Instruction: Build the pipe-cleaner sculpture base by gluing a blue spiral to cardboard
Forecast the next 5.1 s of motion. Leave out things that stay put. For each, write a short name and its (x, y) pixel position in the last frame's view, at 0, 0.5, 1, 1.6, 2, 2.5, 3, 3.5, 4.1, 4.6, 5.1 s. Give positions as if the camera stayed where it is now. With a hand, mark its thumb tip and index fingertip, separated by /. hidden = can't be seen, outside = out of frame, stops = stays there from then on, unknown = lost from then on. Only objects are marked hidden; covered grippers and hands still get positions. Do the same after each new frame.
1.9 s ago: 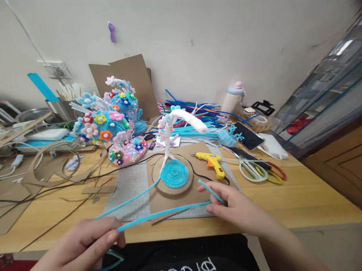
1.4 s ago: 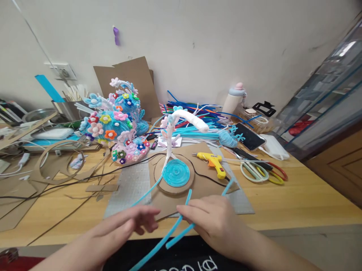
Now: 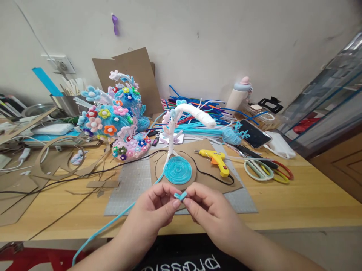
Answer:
long blue pipe-cleaner tail of the spiral: (105, 228) (104, 227) (102, 229) (101, 230) (101, 231) stops
blue pipe cleaner: (187, 202) (186, 201) (188, 202) (216, 242) (223, 245) (222, 245) (221, 244) (220, 244) (193, 222) (193, 225) (196, 228)
left hand: (186, 198)/(180, 198) (186, 197)/(180, 198) (183, 201)/(184, 206) (175, 216)/(198, 199) (179, 227)/(206, 216) (180, 229)/(191, 219) (179, 220)/(189, 217) (181, 218)/(190, 212) (180, 218)/(184, 218) (176, 222)/(178, 228) (177, 223)/(177, 232)
right hand: (182, 198)/(185, 209) (182, 198)/(184, 208) (186, 195)/(190, 212) (187, 199)/(189, 208) (185, 221)/(189, 223) (184, 222)/(186, 225) (185, 219)/(193, 222) (183, 217)/(191, 219) (182, 220)/(189, 224) (182, 223)/(187, 231) (183, 216)/(187, 230)

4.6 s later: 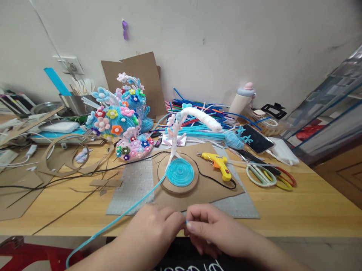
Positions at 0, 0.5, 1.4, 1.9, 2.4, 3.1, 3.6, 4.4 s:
long blue pipe-cleaner tail of the spiral: (103, 230) (105, 230) (105, 231) (102, 231) (105, 230) (111, 226) (114, 225) (116, 225)
blue pipe cleaner: (195, 227) (199, 230) (225, 201) (192, 221) (205, 237) (232, 220) (217, 241) hidden
left hand: (179, 223)/(180, 230) (179, 224)/(179, 233) (174, 229)/(175, 233) (173, 226)/(175, 232) (178, 230)/(177, 234) (176, 226)/(176, 230) (175, 221)/(180, 225) (187, 218)/(181, 227)
right hand: (185, 225)/(190, 233) (186, 218)/(189, 231) (188, 234)/(190, 239) (182, 226)/(190, 226) (187, 225)/(188, 230) (190, 228)/(195, 234) (193, 221)/(195, 225) (189, 222)/(194, 227)

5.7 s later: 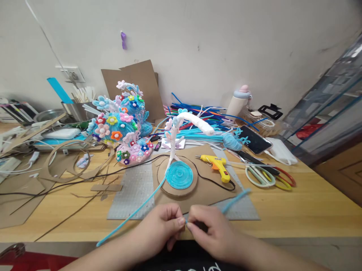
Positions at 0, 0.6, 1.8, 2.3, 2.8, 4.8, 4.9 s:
long blue pipe-cleaner tail of the spiral: (116, 230) (115, 229) (114, 230) (113, 230) (118, 228) (119, 222) (117, 224)
blue pipe cleaner: (223, 210) (208, 237) (228, 203) (195, 224) (186, 222) (184, 210) (171, 202)
blue pipe cleaner: hidden hidden hidden hidden hidden (230, 107) (267, 158)
blue pipe cleaner: hidden hidden hidden hidden hidden (227, 106) (263, 156)
left hand: (189, 221)/(180, 229) (185, 222)/(180, 231) (187, 234)/(179, 242) (168, 230)/(160, 239) (183, 228)/(185, 230) (186, 212)/(186, 219) (183, 207)/(181, 207)
right hand: (188, 224)/(195, 232) (192, 225)/(193, 224) (195, 238)/(200, 243) (204, 226)/(204, 228) (188, 226)/(186, 230) (216, 104)/(213, 104) (209, 140)/(209, 143)

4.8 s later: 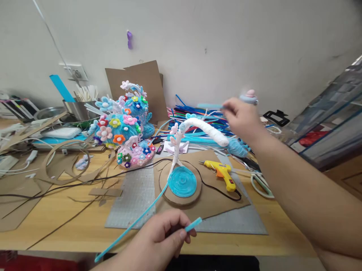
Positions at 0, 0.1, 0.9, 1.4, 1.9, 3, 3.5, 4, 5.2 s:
long blue pipe-cleaner tail of the spiral: (120, 238) (118, 240) (158, 202) (120, 244) (122, 242) (121, 243) (120, 244) (119, 243) (117, 245)
blue pipe cleaner: (191, 226) (177, 215) (164, 222) (172, 211) (187, 215) (188, 218) hidden hidden hidden
blue pipe cleaner: (240, 114) (282, 171) (220, 256) (194, 212) (193, 213) (193, 219) (195, 225) (220, 267) (194, 242)
blue pipe cleaner: (240, 114) (282, 172) (270, 174) (287, 229) stops
left hand: (194, 229)/(192, 236) (191, 223)/(187, 221) (179, 234)/(175, 238) (184, 210)/(185, 208) (186, 213)/(182, 225) (194, 220)/(188, 221) (184, 224)/(192, 229) (178, 231)/(188, 237) (182, 236)/(180, 248)
right hand: (226, 110)/(222, 110) (216, 147)/(216, 150) (259, 166)/(253, 159) (190, 215)/(180, 209) (191, 214)/(188, 218) (190, 216)/(190, 222) (190, 212)/(192, 223) (189, 224)/(188, 226) (187, 242)/(189, 242)

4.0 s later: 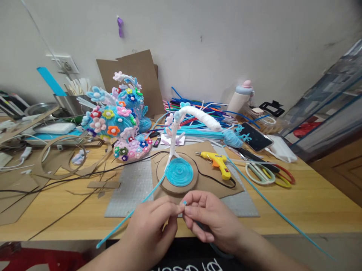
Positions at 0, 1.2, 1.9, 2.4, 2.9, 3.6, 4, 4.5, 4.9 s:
blue pipe cleaner: (212, 243) (189, 225) (188, 224) (188, 224) (225, 253) (223, 253) (224, 256) (220, 248) (188, 225)
left hand: (173, 215)/(183, 220) (178, 220)/(176, 230) (176, 227)/(176, 233) (175, 230)/(177, 234) (177, 221)/(178, 228) (178, 222)/(182, 226) (179, 227)/(181, 238) (187, 219)/(175, 231) (189, 224)/(178, 233)
right hand: (183, 208)/(183, 210) (183, 225)/(185, 225) (189, 234)/(195, 243) (188, 226)/(192, 226) (189, 220)/(192, 221) (189, 220)/(189, 228) (188, 232)/(191, 231) (186, 225)/(187, 229) (188, 233)/(200, 240)

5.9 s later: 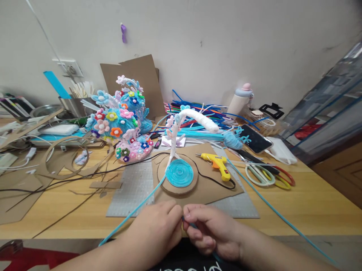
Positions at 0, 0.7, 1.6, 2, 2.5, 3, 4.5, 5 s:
long blue pipe-cleaner tail of the spiral: (117, 228) (143, 203) (127, 223) (127, 222) (125, 223) (126, 223) (123, 227) (123, 227)
blue pipe cleaner: hidden (157, 236) (114, 238) hidden hidden hidden hidden hidden
blue pipe cleaner: (210, 248) (187, 227) (192, 209) (178, 203) (181, 208) (184, 201) (183, 201) (185, 203)
blue pipe cleaner: (274, 209) (274, 209) (274, 209) (246, 181) (249, 184) (219, 199) (194, 213) (199, 215)
left hand: (177, 221)/(180, 225) (141, 237)/(142, 244) (197, 217)/(196, 221) (180, 206)/(182, 218) (184, 213)/(185, 223) (186, 205)/(187, 210) (186, 203)/(182, 205) (180, 210)/(188, 215)
right hand: (186, 222)/(186, 222) (203, 226)/(206, 231) (204, 202)/(200, 197) (239, 178)/(236, 169) (244, 177)/(244, 179) (215, 197)/(211, 196) (184, 197)/(190, 211) (186, 198)/(191, 209)

